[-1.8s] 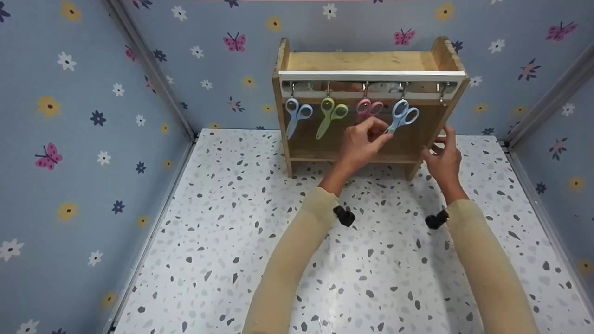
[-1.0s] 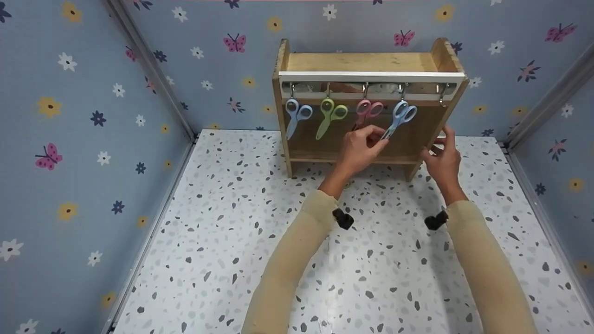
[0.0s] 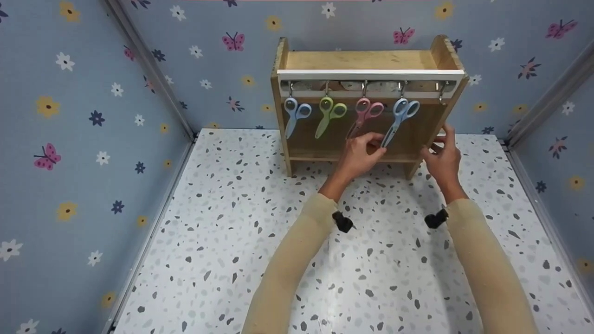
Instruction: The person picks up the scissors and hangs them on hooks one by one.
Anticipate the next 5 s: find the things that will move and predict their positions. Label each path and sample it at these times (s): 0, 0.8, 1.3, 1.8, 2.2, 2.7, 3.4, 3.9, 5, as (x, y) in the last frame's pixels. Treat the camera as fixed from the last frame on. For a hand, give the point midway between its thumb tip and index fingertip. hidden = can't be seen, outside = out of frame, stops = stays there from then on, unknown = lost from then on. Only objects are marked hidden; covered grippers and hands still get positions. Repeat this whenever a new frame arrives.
left hand: (378, 141) (374, 141) (370, 144) (367, 150) (360, 156) (348, 160) (329, 165) (320, 166) (321, 180)

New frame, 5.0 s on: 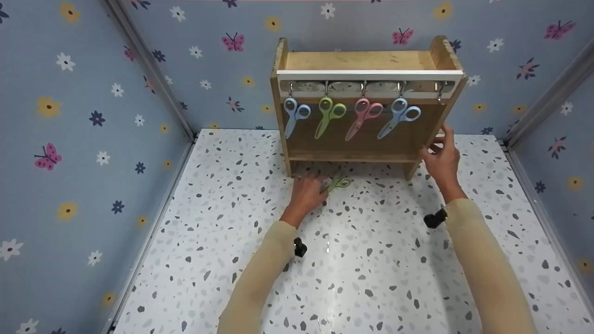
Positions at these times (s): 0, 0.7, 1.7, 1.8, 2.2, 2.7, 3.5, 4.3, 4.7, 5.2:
green scissors: (335, 185) (335, 185) (335, 185) (336, 185) (339, 188) (341, 188) (341, 188) (347, 181) (348, 180) (356, 177)
left hand: (320, 180) (318, 186) (318, 189) (318, 189) (320, 191) (323, 190) (324, 190) (327, 184) (329, 184) (335, 182)

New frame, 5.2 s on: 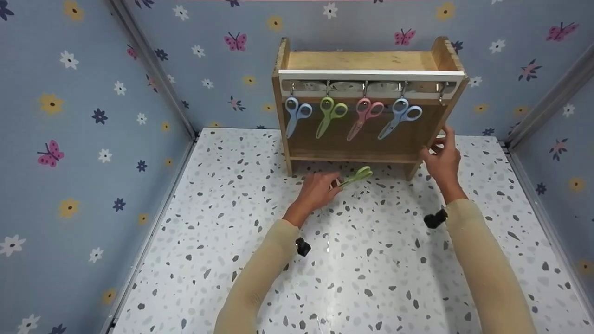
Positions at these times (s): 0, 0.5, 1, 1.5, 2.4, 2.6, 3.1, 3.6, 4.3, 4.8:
green scissors: (356, 177) (366, 176) (373, 171) (381, 164) (397, 150) (401, 146) (412, 140) (423, 133) (431, 127) (433, 125)
left hand: (336, 182) (346, 179) (352, 175) (360, 169) (375, 158) (378, 155) (387, 148) (398, 142) (406, 136) (408, 135)

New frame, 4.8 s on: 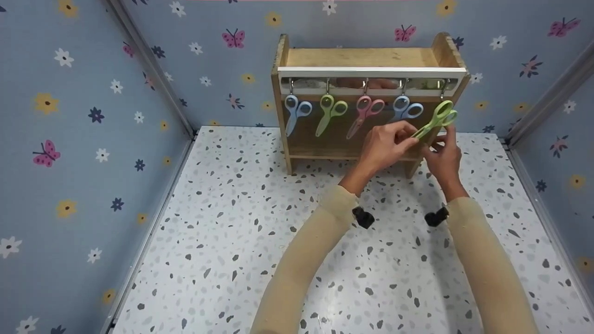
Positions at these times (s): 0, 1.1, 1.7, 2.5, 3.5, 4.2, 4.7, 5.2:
left hand: (409, 133) (406, 136) (400, 140) (399, 139) (401, 144) (393, 147) (384, 149) (375, 153)

